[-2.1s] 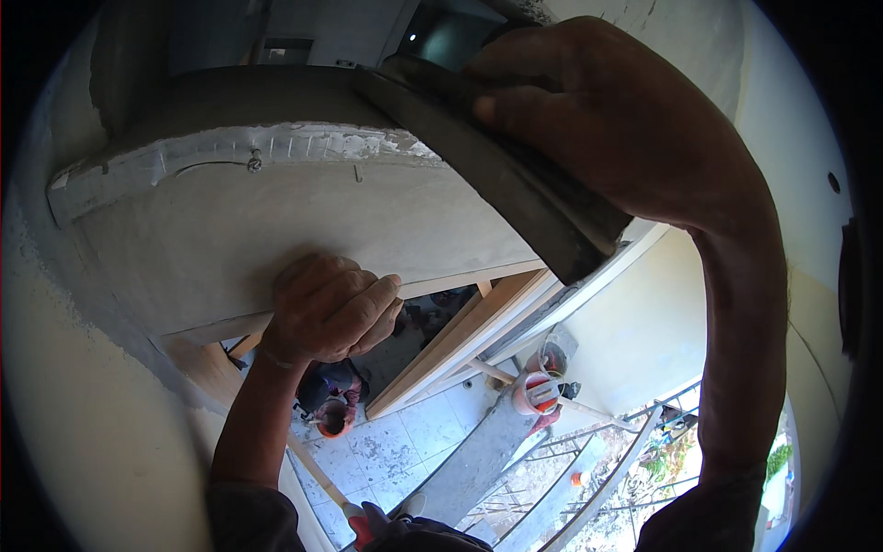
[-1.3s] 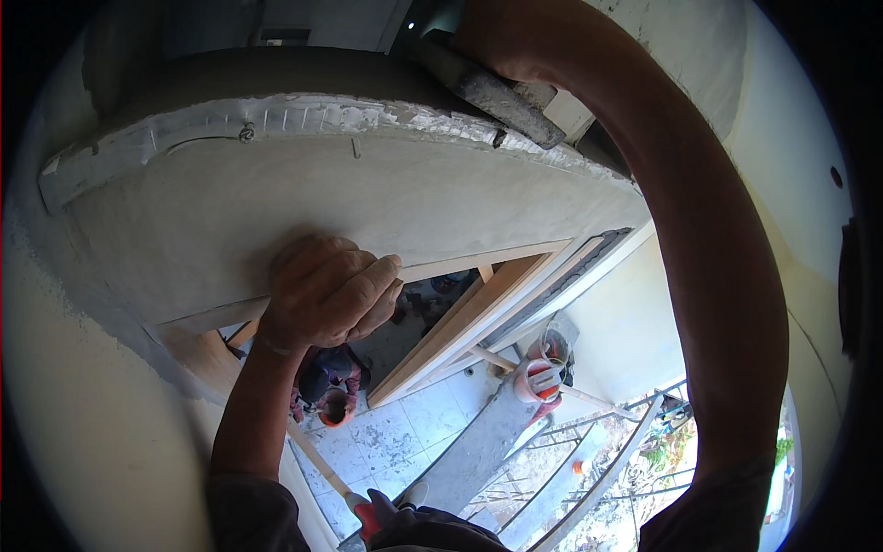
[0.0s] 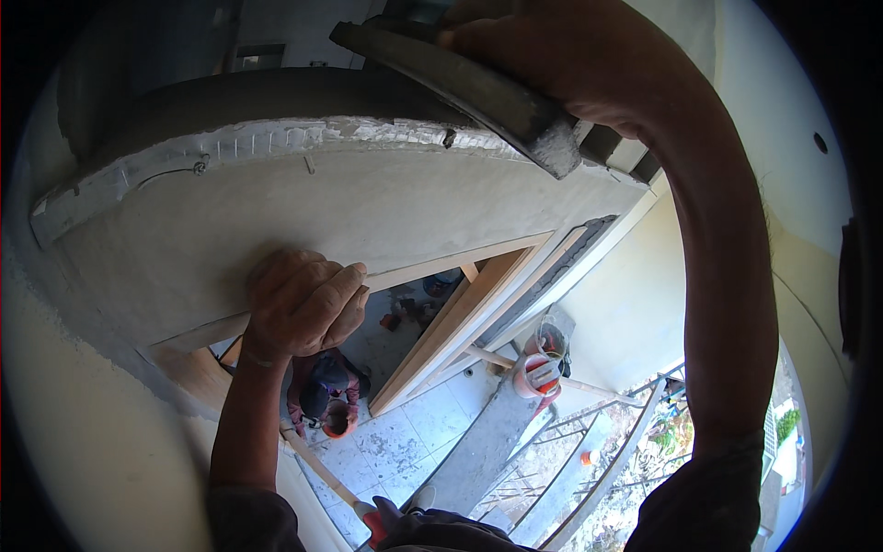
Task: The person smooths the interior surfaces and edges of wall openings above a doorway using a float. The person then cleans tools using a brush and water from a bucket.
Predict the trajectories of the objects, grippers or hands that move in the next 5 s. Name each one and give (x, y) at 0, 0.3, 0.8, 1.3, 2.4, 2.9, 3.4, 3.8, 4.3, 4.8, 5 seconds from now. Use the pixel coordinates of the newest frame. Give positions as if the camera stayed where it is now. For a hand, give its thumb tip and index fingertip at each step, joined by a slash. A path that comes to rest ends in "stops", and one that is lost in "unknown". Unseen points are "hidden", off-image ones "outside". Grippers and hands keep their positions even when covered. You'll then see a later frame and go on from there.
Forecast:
cement-coated rectangular plastering float: (466, 87) (381, 107) (426, 87) (350, 67) (458, 82) (404, 89) (311, 61) (357, 109) (409, 88) (337, 68) (301, 77)
right hand: (463, 43)/(461, 44) (396, 33)/(399, 54) (433, 36)/(450, 52) (359, 29)/(358, 29) (451, 38)/(441, 40) (413, 49)/(428, 54) (316, 19)/(334, 30) (378, 30)/(343, 43) (408, 58)/(429, 45) (333, 37)/(344, 37) (303, 19)/(303, 27)

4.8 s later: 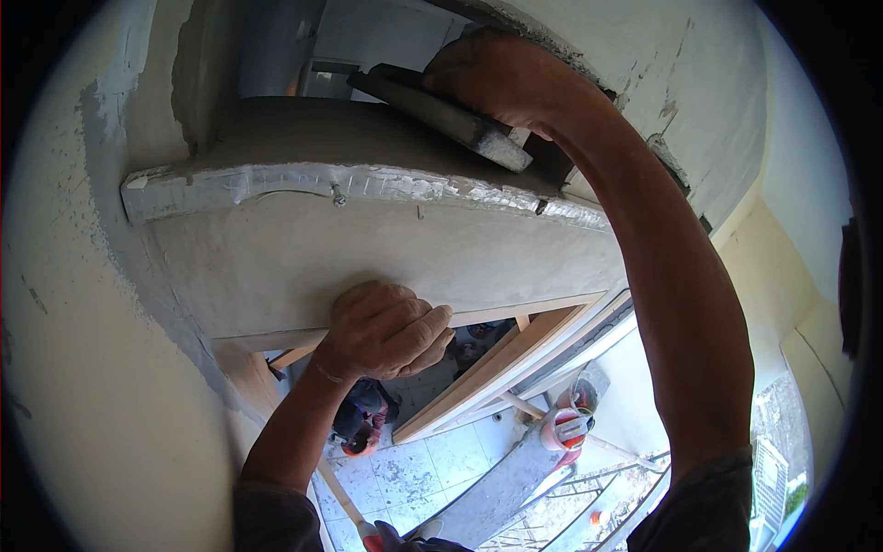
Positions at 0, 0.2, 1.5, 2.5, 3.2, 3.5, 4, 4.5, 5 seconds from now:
cement-coated rectangular plastering float: (439, 116) (430, 131) (441, 129) (586, 185) (453, 138) (522, 145) (510, 190) (499, 155) (430, 125)
right hand: (440, 86)/(447, 86) (445, 82)/(431, 81) (441, 92)/(448, 91) (605, 156)/(581, 137) (457, 111)/(454, 92) (532, 96)/(524, 112) (531, 129)/(500, 124) (500, 109)/(518, 120) (434, 93)/(427, 85)

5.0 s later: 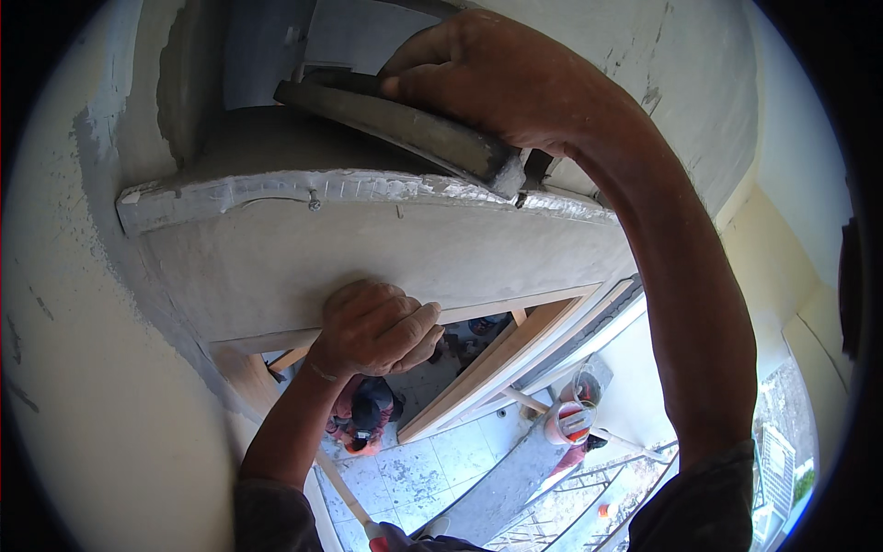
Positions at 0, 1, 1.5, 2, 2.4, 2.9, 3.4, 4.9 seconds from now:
cement-coated rectangular plastering float: (403, 126) (567, 417) (517, 432) (467, 436) (427, 449) (418, 459) (406, 487) (389, 500)
left hand: (428, 317)/(437, 310) (421, 314)/(422, 294) (504, 448)/(514, 432) (432, 479)/(456, 430) (377, 498)/(406, 441) (380, 511)/(386, 449) (412, 525)/(384, 507) (369, 536)/(320, 492)
right hand: (402, 95)/(400, 88) (583, 413)/(563, 413) (533, 431)/(516, 439) (509, 454)/(487, 469) (474, 473)/(445, 488) (462, 473)/(431, 483) (467, 480)/(439, 488) (473, 489)/(467, 490)

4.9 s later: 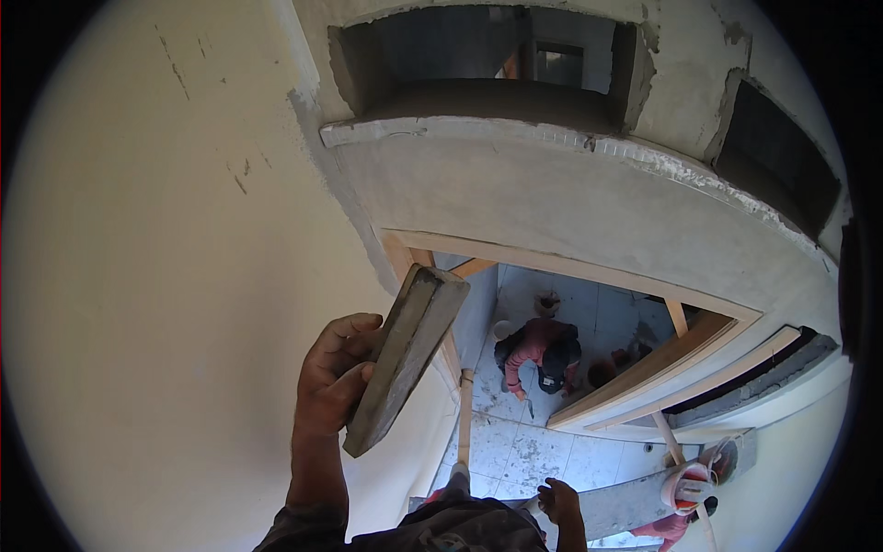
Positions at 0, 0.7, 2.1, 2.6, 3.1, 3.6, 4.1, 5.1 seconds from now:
cement-coated rectangular plastering float: (407, 353) (381, 80) (392, 112) (385, 83) (397, 85) (415, 86) (389, 85) (389, 80)
left hand: (370, 360)/(367, 316) (382, 58)/(379, 49) (394, 85)/(396, 67) (382, 62)/(374, 53) (402, 64)/(399, 58) (425, 59)/(420, 54) (387, 64)/(378, 57) (387, 56)/(384, 49)
right hand: (556, 480)/(551, 479) (567, 504)/(571, 499) (561, 507)/(566, 501) (564, 511)/(567, 508) (557, 517)/(562, 513) (555, 519)/(558, 519) (557, 518)/(562, 513) (559, 518)/(563, 513)

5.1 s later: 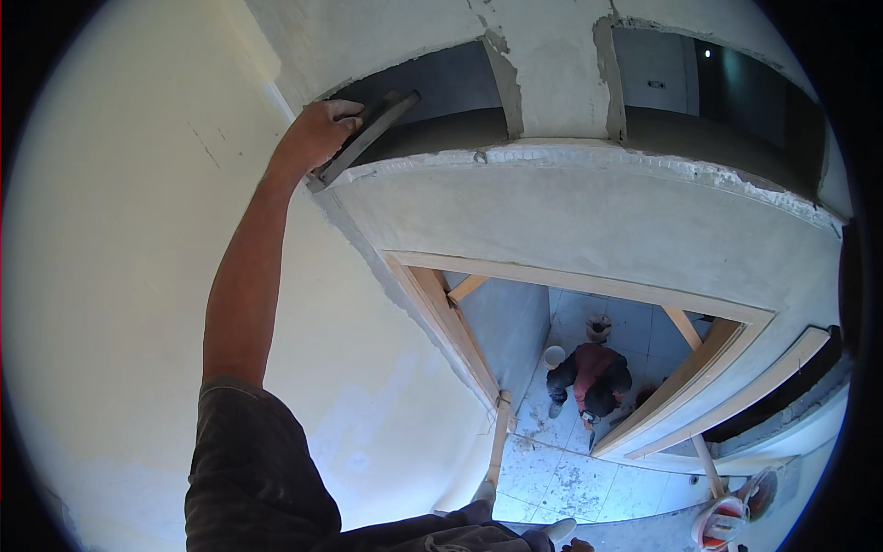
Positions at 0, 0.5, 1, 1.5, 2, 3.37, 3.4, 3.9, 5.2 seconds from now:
cement-coated rectangular plastering float: (364, 138) (389, 134) (361, 137) (360, 153) (371, 148) (343, 149) (344, 151) (380, 140) (358, 161)
left hand: (356, 122)/(359, 113) (379, 121)/(380, 115) (350, 128)/(358, 119) (352, 139)/(356, 128) (361, 127)/(371, 118) (341, 130)/(346, 120) (343, 130)/(346, 119) (369, 124)/(374, 116) (346, 140)/(352, 131)

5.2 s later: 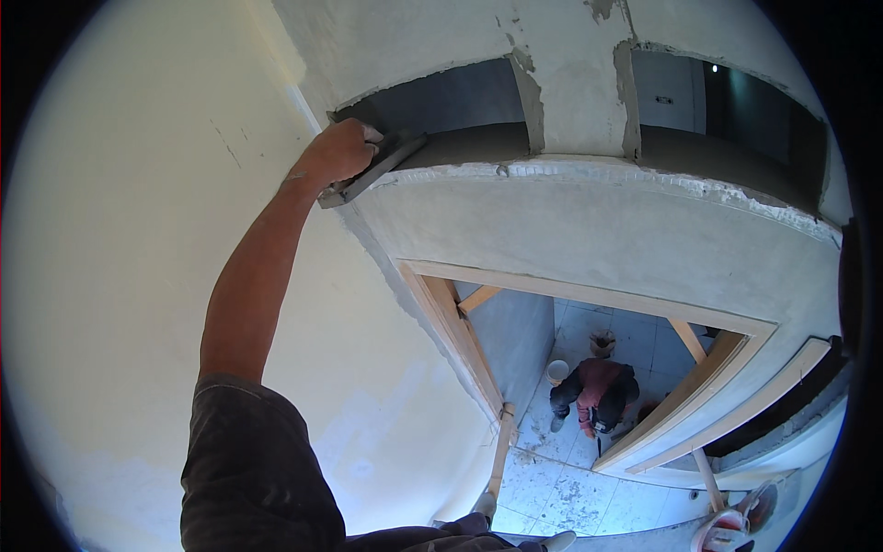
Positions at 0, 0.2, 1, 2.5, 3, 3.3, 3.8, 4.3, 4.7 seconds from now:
cement-coated rectangular plastering float: (378, 168) (325, 203) (420, 148) (535, 445) (495, 349) (493, 143) (526, 135) (470, 130) (441, 138)
left hand: (367, 148)/(373, 138) (324, 184)/(332, 174) (413, 129)/(416, 121) (498, 442)/(544, 412) (472, 421)/(514, 398) (497, 467)/(529, 451) (491, 470)/(516, 459) unknown
right hand: outside/(562, 551) outside/(563, 550) outside (523, 452)/(499, 438) (508, 380)/(519, 336) (478, 127)/(516, 118) (513, 113)/(538, 112) (452, 114)/(470, 112) (426, 123)/(439, 114)

